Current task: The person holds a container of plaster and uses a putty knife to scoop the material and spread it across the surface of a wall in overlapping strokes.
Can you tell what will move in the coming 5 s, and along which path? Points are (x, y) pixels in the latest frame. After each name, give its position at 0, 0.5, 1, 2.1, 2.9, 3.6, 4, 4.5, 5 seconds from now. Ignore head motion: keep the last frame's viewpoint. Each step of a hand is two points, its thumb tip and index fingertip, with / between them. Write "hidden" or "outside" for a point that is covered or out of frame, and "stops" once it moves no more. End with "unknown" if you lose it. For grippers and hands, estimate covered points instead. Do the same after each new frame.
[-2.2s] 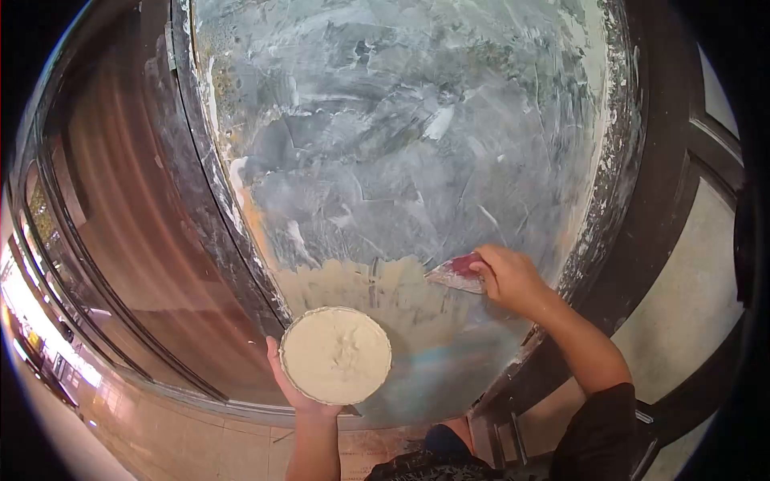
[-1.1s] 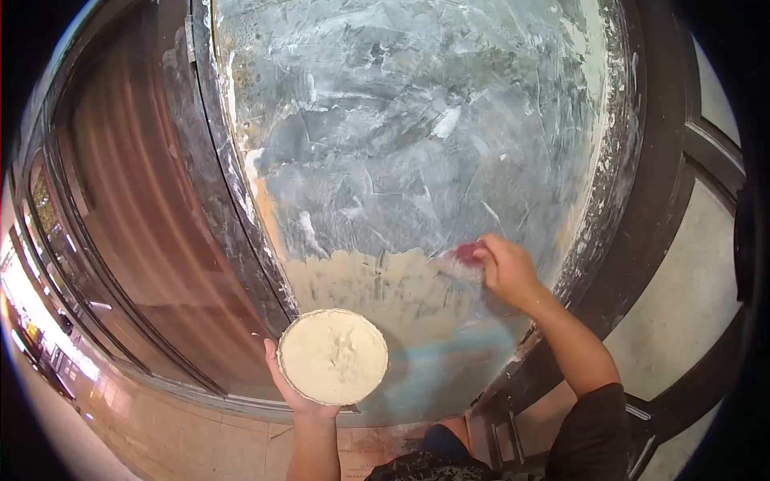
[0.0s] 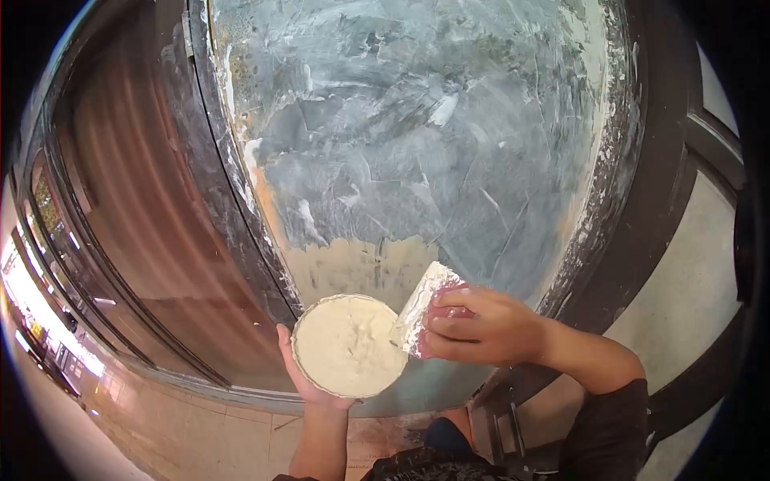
round container of plaster: (349, 346) (353, 344) (346, 341) (334, 345) (335, 354) (361, 363) (389, 375) (404, 404) (387, 380)
red putty knife: (428, 311) (425, 312) (477, 251) (467, 267) (468, 260) (443, 327) (462, 338) (471, 372) (464, 333)
left hand: (278, 327)/(335, 301) (285, 324)/(340, 299) (280, 328)/(329, 301) (265, 333)/(317, 305) (265, 345)/(312, 314) (286, 352)/(339, 321) (311, 363)/(370, 331) (328, 395)/(386, 361) (309, 369)/(366, 337)
right hand: (451, 346)/(432, 341) (443, 348)/(425, 339) (500, 247)/(497, 240) (481, 255)/(482, 248) (480, 253)/(480, 245) (466, 358)/(447, 357) (489, 371)/(467, 373) (501, 397)/(478, 400) (491, 342)/(479, 343)

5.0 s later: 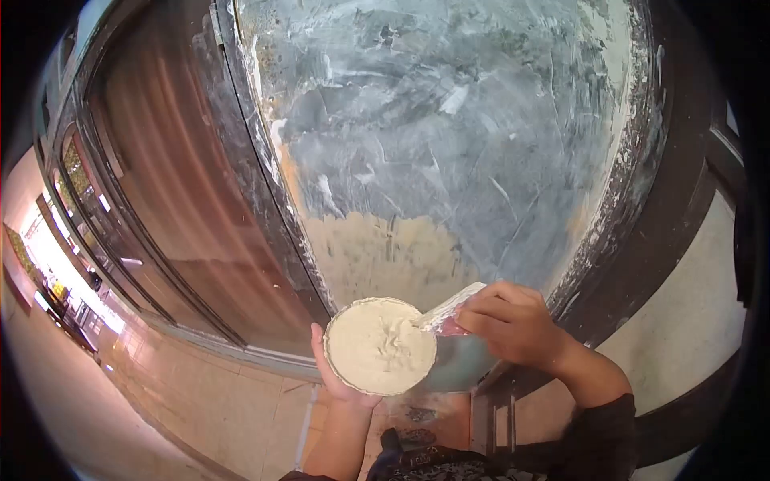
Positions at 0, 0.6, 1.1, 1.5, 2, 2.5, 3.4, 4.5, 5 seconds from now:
round container of plaster: (380, 346) (354, 306) (375, 322) (367, 330) (372, 332) (374, 327) (380, 321) (383, 326) (386, 326)
red putty knife: (451, 311) (420, 270) (466, 248) (483, 254) (482, 252) (489, 247) (490, 249) (491, 246) (479, 259)
left hand: (311, 327)/(367, 304) (294, 279)/(350, 264) (315, 289)/(371, 277) (303, 310)/(355, 290) (310, 315)/(359, 293) (313, 310)/(363, 288) (320, 304)/(370, 283) (323, 308)/(375, 288) (324, 311)/(372, 289)
right hand: (477, 324)/(463, 322) (444, 290)/(426, 277) (489, 261)/(483, 248) (501, 249)/(498, 240) (498, 247)/(499, 239) (505, 241)/(507, 233) (505, 240)/(508, 232) (508, 240)/(511, 233) (495, 250)/(498, 244)

